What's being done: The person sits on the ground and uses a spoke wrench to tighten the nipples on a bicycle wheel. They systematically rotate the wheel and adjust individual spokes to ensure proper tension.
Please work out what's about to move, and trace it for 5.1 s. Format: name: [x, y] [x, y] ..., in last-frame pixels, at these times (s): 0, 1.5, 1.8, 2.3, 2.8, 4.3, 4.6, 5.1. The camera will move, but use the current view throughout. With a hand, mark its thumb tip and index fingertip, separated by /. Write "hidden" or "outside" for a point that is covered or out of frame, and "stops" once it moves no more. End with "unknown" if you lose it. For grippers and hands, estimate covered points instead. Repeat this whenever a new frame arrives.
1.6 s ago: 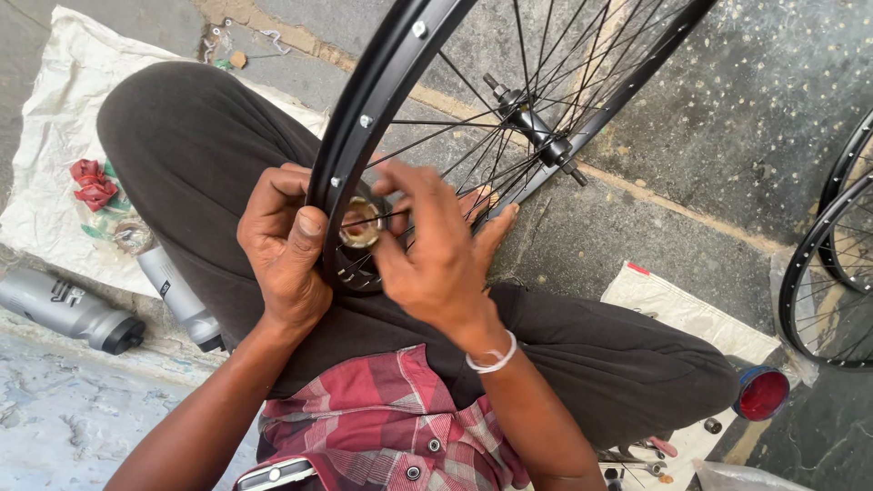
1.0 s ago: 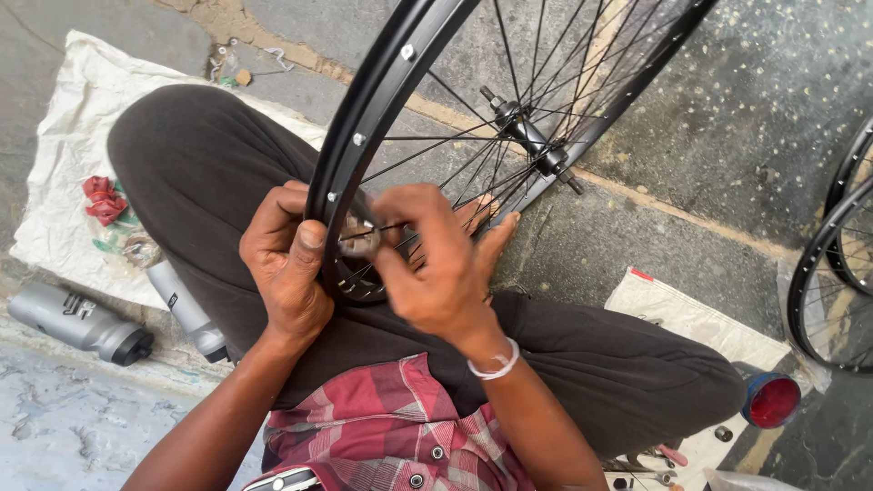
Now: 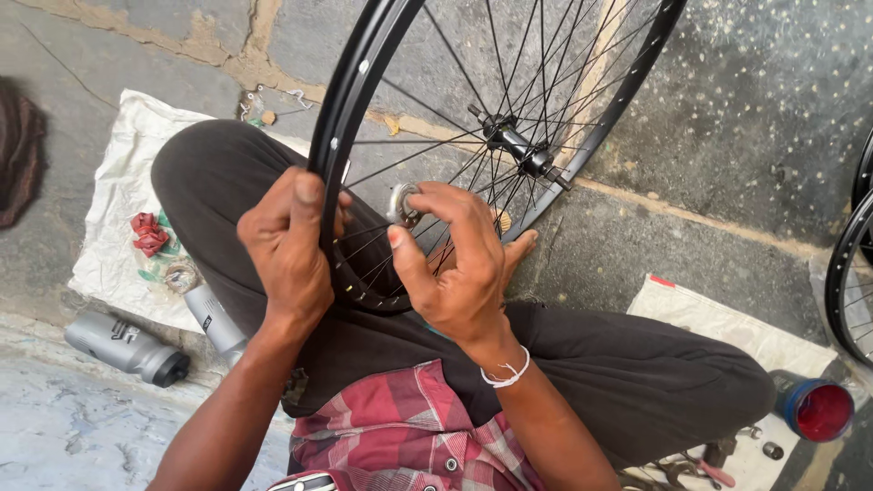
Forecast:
round metal spoke wrench: [404, 206] [345, 226] [352, 222] [358, 221] [420, 192] [360, 227] stops
left hand: [306, 178]/[339, 212] [302, 227]/[318, 214] [313, 225]/[322, 211] [318, 224]/[324, 208] [316, 172]/[347, 212] [312, 225]/[331, 216] [313, 223]/[328, 213] [318, 227]/[338, 217]
right hand: [397, 231]/[417, 202] [349, 259]/[341, 200] [354, 236]/[347, 192] [373, 258]/[361, 206] [410, 217]/[440, 181] [369, 243]/[384, 217] [370, 248]/[382, 218] [357, 263]/[363, 199]

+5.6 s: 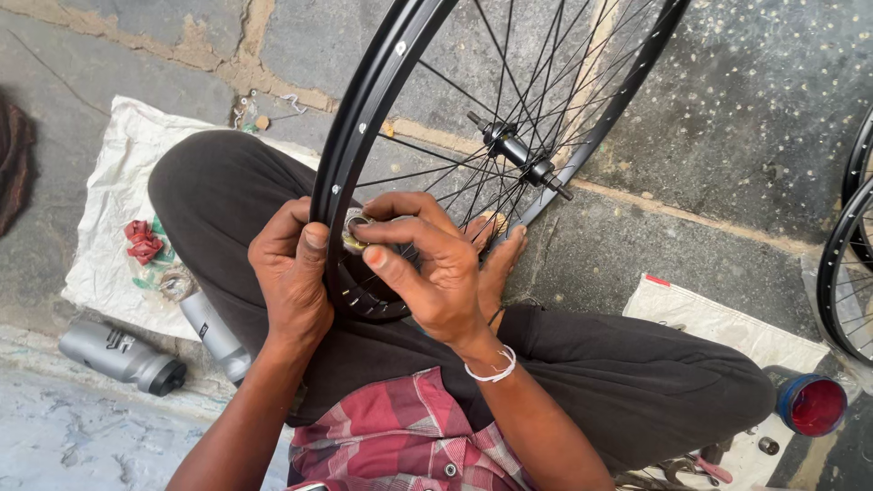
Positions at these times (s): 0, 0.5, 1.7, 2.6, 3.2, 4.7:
round metal spoke wrench: [355, 232] [362, 214] [353, 231] [360, 221] [445, 241] [370, 229]
left hand: [318, 227]/[335, 217] [312, 165]/[322, 209] [308, 239]/[323, 224] [284, 237]/[310, 205] [317, 237]/[360, 250] [322, 226]/[347, 219]
right hand: [372, 259]/[365, 231] [360, 240]/[369, 215] [368, 252]/[375, 228] [356, 252]/[370, 223] [433, 266]/[469, 229] [367, 251]/[375, 183]

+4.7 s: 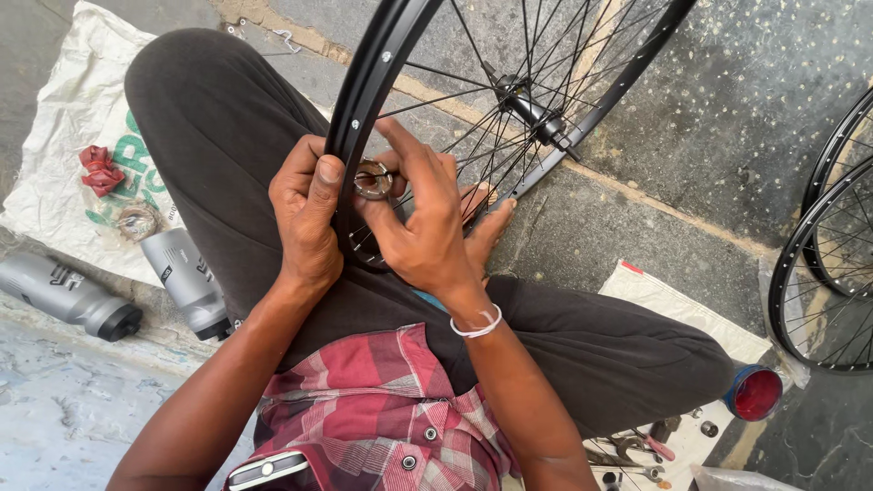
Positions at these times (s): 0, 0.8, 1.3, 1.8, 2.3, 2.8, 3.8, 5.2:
black spoked bicycle wheel: [528, 110] [516, 115] [526, 111] [537, 121] [540, 126] [530, 122] [532, 113] [528, 109]
round metal spoke wrench: [372, 179] [388, 164] [369, 146] [351, 157] [359, 165] [380, 136] [365, 176] [361, 168]
left hand: [328, 163]/[350, 164] [315, 114]/[338, 167] [293, 148]/[331, 182] [306, 156]/[316, 150] [319, 153]/[327, 152] [327, 68]/[362, 129] [322, 155]/[336, 191] [315, 156]/[331, 165]
right hand: [367, 202]/[384, 131] [380, 180]/[398, 167] [384, 198]/[374, 126] [361, 177]/[372, 128] [357, 172]/[357, 118] [361, 162]/[389, 136] [363, 174]/[381, 144] [369, 187]/[384, 155]

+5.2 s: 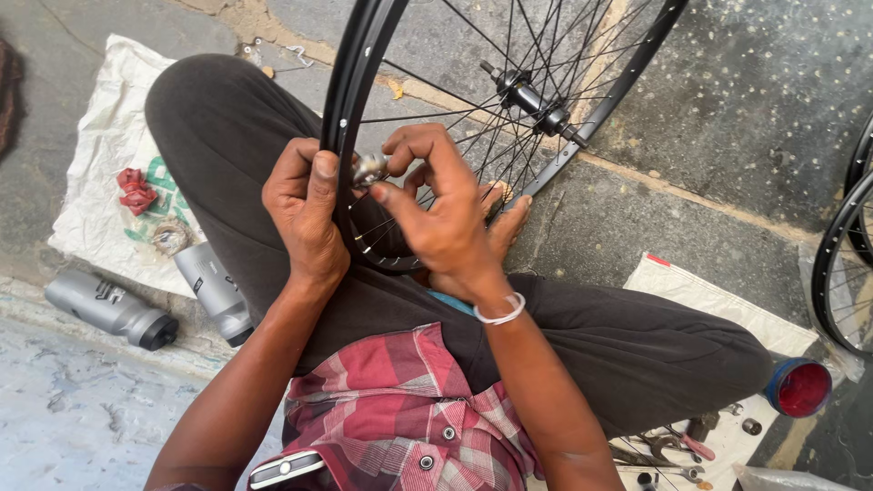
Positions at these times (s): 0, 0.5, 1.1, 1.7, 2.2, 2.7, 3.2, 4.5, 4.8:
black spoked bicycle wheel: [532, 102] [534, 103] [541, 100] [550, 115] [553, 115] [558, 114] [561, 120] [531, 101] [536, 102]
round metal spoke wrench: [368, 169] [374, 171] [424, 144] [376, 175] [385, 170] [371, 179] [378, 180] [394, 167] [374, 179]
left hand: [324, 159]/[340, 168] [332, 152]/[346, 167] [325, 97]/[347, 167] [323, 166]/[338, 170] [325, 164]/[339, 168] [328, 159]/[342, 173] [331, 165]/[342, 166] [327, 158]/[344, 166] [334, 161]/[347, 159]
right hand: [377, 187]/[390, 156] [373, 179]/[370, 130] [411, 171]/[442, 134] [391, 196]/[381, 176] [390, 183]/[394, 147] [376, 188]/[373, 119] [383, 221]/[384, 174] [389, 188]/[400, 160] [369, 212]/[376, 151]

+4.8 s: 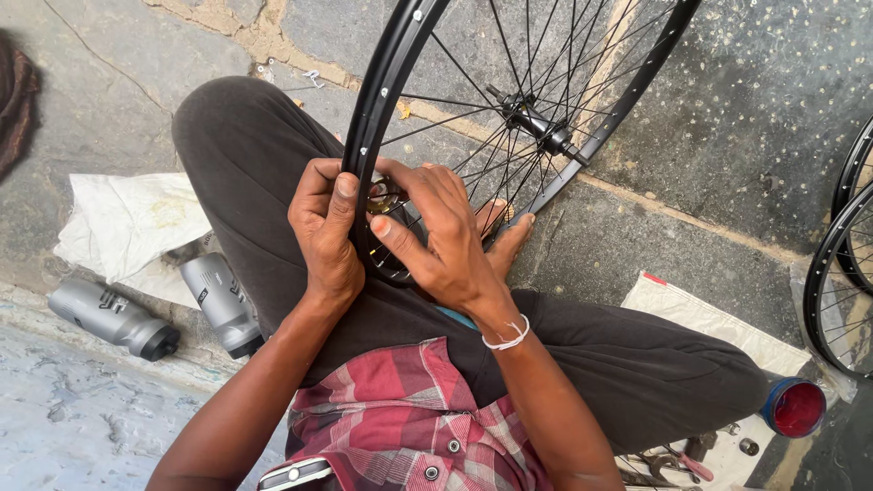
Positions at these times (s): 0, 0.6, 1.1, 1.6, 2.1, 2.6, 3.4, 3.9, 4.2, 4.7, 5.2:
black spoked bicycle wheel: [536, 124] [540, 124] [531, 124] [540, 122] [525, 134] [543, 133] [551, 133] [548, 134] [555, 132] [546, 133] [538, 132]
round metal spoke wrench: [383, 195] [385, 201] [376, 201] [386, 198] [406, 179] [375, 189] [376, 190] [378, 194] [382, 185] [442, 170] [383, 196]
left hand: [346, 178]/[358, 176] [347, 182]/[357, 181] [339, 181]/[352, 188] [344, 181]/[356, 187] [330, 137]/[357, 171] [334, 182]/[345, 185] [339, 183]/[343, 179] [338, 180]/[344, 176] [344, 175]/[352, 179] [346, 136]/[369, 177] [341, 184]/[355, 191]
right hand: [378, 226]/[385, 169] [394, 203]/[398, 146] [390, 233]/[385, 194] [394, 204]/[391, 164] [400, 198]/[414, 177] [380, 220]/[371, 164] [391, 195]/[387, 144] [373, 219]/[369, 162] [381, 192]/[374, 149] [418, 195]/[461, 163] [397, 219]/[397, 197]

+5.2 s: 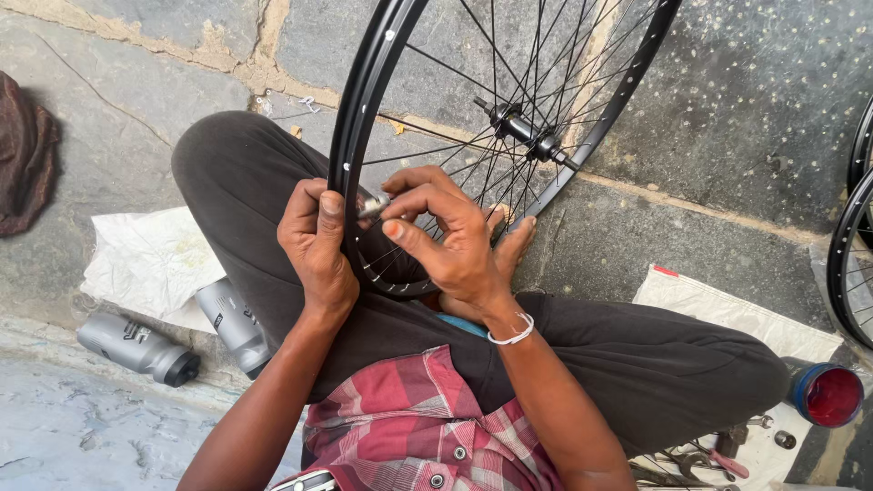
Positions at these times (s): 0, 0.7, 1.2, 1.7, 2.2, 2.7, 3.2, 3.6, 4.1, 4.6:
black spoked bicycle wheel: [524, 132] [526, 131] [529, 130] [515, 137] [535, 131] [540, 138] [539, 132] [541, 128] [542, 130] [540, 135]
round metal spoke wrench: [372, 207] [371, 208] [367, 203] [407, 187] [368, 213] [367, 209] [366, 210] [368, 208] [373, 214] [371, 220]
left hand: [331, 198]/[346, 204] [328, 195]/[342, 200] [329, 194]/[342, 199] [307, 149]/[333, 203] [325, 202]/[336, 200] [329, 204]/[344, 200] [329, 201]/[338, 197] [328, 198]/[338, 206] [332, 207]/[346, 212] [332, 214]/[343, 210]
right hand: [388, 228]/[386, 207] [383, 225]/[394, 194] [370, 218]/[365, 168] [398, 209]/[424, 177] [383, 224]/[375, 196] [378, 209]/[362, 179] [371, 238]/[359, 190] [376, 218]/[372, 193] [374, 232]/[372, 191] [389, 244]/[375, 201]

